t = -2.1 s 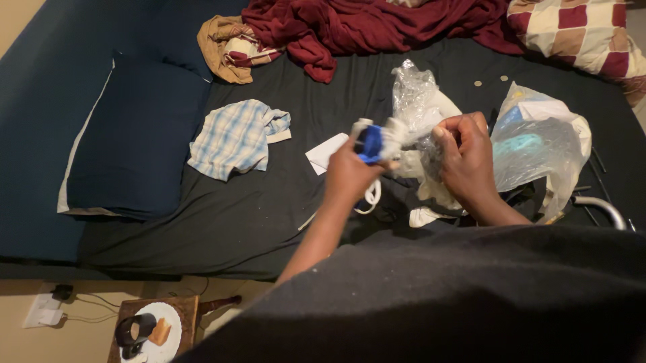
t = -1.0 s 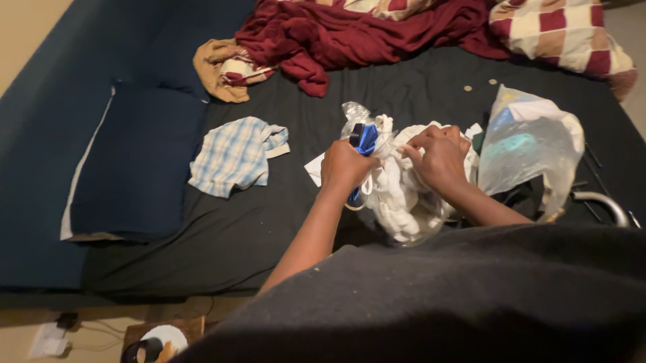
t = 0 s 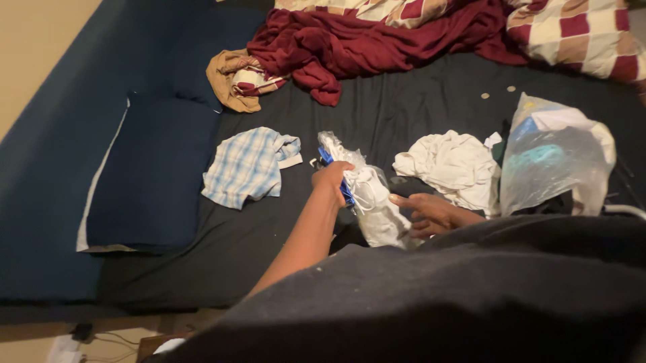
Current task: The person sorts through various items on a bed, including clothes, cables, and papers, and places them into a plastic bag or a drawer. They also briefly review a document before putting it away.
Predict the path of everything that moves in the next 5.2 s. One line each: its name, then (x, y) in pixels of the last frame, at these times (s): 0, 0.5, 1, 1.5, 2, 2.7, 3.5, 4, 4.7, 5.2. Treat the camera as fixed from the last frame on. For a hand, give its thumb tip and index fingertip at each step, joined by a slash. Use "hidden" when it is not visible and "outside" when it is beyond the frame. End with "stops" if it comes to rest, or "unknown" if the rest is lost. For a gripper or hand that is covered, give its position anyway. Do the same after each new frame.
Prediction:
bundle of blue lanyard and white cord: (343, 182) (319, 192) (240, 189) (239, 173) (350, 199) (395, 206) (463, 232) (480, 224) (496, 232) (489, 213)
small clear plastic wrapper: (365, 192) (348, 185) (303, 185) (299, 141) (395, 162) (419, 206) (486, 295) (511, 242) (557, 228) (546, 217)
large filled translucent plastic bag: (555, 156) (555, 156) (555, 156) (555, 156) (555, 156) (555, 156) (555, 156) outside outside outside
small cream cloth: (382, 217) (374, 200) (391, 202) (419, 262) stops
pair of white and grey socks: (418, 211) (411, 221) (404, 231) hidden hidden hidden hidden hidden hidden hidden
left hand: (351, 163)/(349, 167) (329, 168)/(332, 171) (245, 165)/(254, 160) (241, 147)/(250, 141) (369, 193)/(376, 198) (410, 202)/(400, 209) (470, 255)/(452, 234) (486, 240)/(466, 223) (522, 229)/(507, 235) (503, 217)/(487, 220)
right hand: (399, 207)/(398, 201) (385, 194)/(378, 185) (424, 217)/(419, 185) (398, 194)/(406, 188) (399, 157)/(397, 158) (436, 194)/(416, 195) (507, 296)/(493, 293) (527, 248)/(519, 246) (567, 231)/(565, 233) (549, 235)/(567, 232)

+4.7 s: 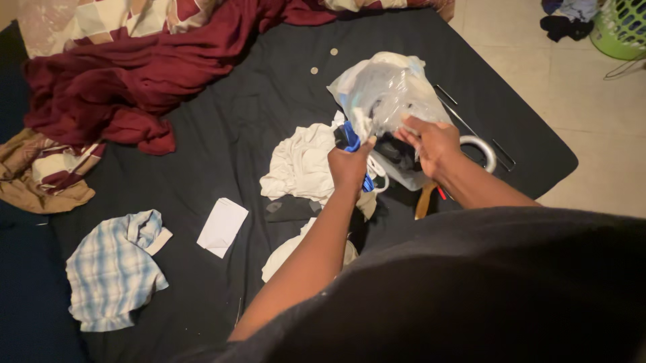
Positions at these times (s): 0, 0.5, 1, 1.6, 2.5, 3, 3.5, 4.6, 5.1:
bundle of blue lanyard and white cord: (358, 151) (346, 137) (381, 118) (365, 120) (325, 95) (300, 93) (236, 168) (233, 169) (216, 179)
small clear plastic wrapper: (404, 119) (389, 116) hidden hidden hidden hidden hidden hidden hidden
large filled translucent plastic bag: (389, 106) (373, 92) (453, 115) (439, 140) (363, 117) (374, 108) (434, 64) (370, 43) (341, 67)
left hand: (375, 138)/(369, 149) (358, 134)/(348, 144) (397, 119)/(394, 118) (384, 119)/(386, 114) (338, 79)/(339, 80) (310, 76)/(307, 80) (237, 149)/(237, 154) (237, 150)/(239, 158) (221, 161)/(223, 168)
right hand: (410, 118)/(412, 120) (397, 132)/(410, 120) (394, 102)/(395, 96) (368, 136)/(362, 126) (358, 197)/(386, 95) (423, 103)/(411, 82) (454, 51)/(455, 38) (375, 103)/(385, 93) (300, 156)/(284, 133)

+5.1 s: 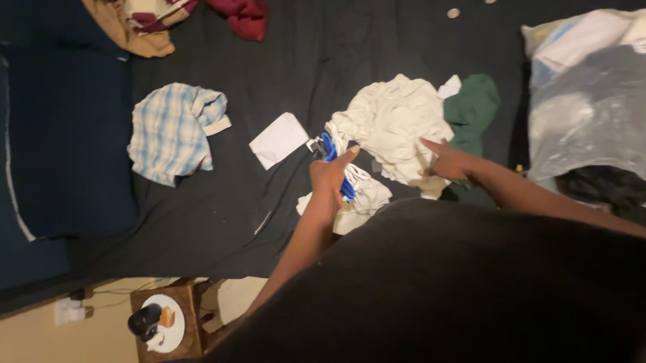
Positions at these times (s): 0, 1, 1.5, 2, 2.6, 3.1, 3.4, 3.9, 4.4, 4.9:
bundle of blue lanyard and white cord: (338, 163) (282, 179) (294, 193) (258, 196) (263, 199) (287, 198) (292, 199) (303, 201) (289, 202) (303, 170)
small cream cloth: (358, 200) (344, 177) (300, 155) (260, 156) (204, 184) stops
pair of white and grey socks: hidden (297, 202) (297, 202) (297, 202) (352, 193) (332, 169) (340, 174) (267, 187) (258, 186) (248, 241)
pair of black socks: hidden (284, 167) (284, 167) (284, 167) (284, 167) (284, 167) (284, 167) (284, 167) (339, 163) outside
left hand: (356, 150)/(351, 156) (290, 167)/(287, 171) (287, 162)/(305, 177) (262, 167)/(278, 154) (275, 178)/(274, 181) (296, 182)/(294, 184) (296, 178)/(300, 182) (313, 183)/(318, 184) (300, 183)/(297, 185) (317, 184)/(298, 169)
right hand: (423, 176)/(421, 138) (368, 178)/(371, 171) (313, 171)/(317, 163) (363, 174)/(362, 181) (398, 219)/(405, 201) (373, 182)/(377, 176) (381, 177)/(393, 182) (355, 182)/(358, 181) (411, 190)/(416, 170) (395, 217)/(388, 206)

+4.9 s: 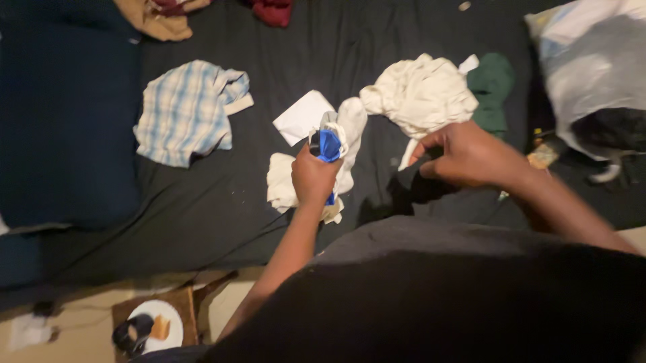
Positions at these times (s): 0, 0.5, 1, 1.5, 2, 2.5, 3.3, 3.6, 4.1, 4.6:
bundle of blue lanyard and white cord: (328, 147) (343, 260) outside outside outside outside outside outside outside outside
pair of white and grey socks: (348, 136) (406, 355) outside hidden outside outside outside outside outside outside
pair of black socks: (419, 182) outside outside hidden outside outside outside outside outside outside
left hand: (343, 158)/(323, 148) (365, 243)/(366, 237) outside outside outside outside outside outside outside outside
right hand: (427, 172)/(417, 165) (424, 146)/(423, 126) outside outside outside outside outside outside outside outside

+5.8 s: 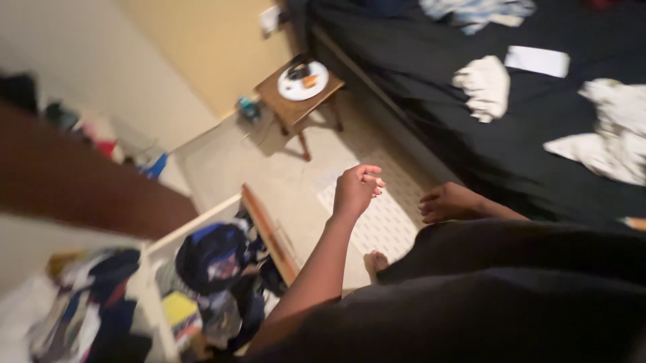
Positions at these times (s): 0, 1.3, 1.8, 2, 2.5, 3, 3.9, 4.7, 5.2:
small cream cloth: (485, 88) (485, 88) (477, 58) (499, 56) (555, 54) (562, 15) (521, 7) hidden hidden
large crumpled white garment: (611, 129) (611, 129) (611, 129) outside outside outside outside outside outside
left hand: (372, 179)/(379, 170) (540, 58)/(532, 39) (532, 32)/(516, 14) (545, 2)/outside outside outside outside outside outside
right hand: (424, 218)/(418, 207) (579, 102)/(578, 95) outside outside outside outside outside outside/(641, 22) (615, 37)/(609, 42)

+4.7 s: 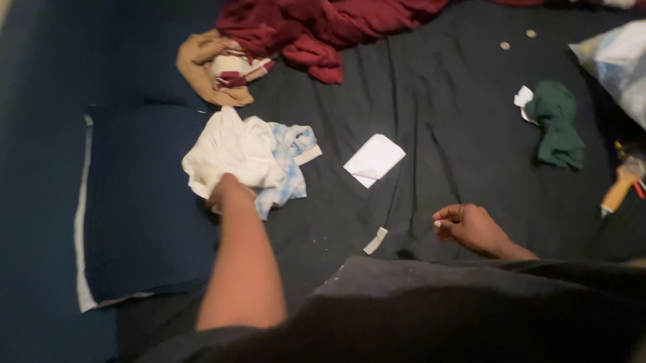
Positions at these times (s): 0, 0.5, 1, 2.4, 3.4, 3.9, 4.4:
folded white paper document: (374, 159) (374, 159) (357, 147) (446, 193) (522, 128) (619, 118) outside
left hand: (316, 194)/(311, 187) (353, 185)/(353, 177) (356, 178)/(353, 172) (402, 150)/(358, 149) (468, 106)/(489, 100) (493, 72)/(516, 73) (529, 93)/(550, 94)
right hand: (437, 221)/(436, 221) (428, 223)/(427, 223) (424, 212)/(419, 213) (486, 207)/(456, 148) (577, 127)/(535, 130) outside outside

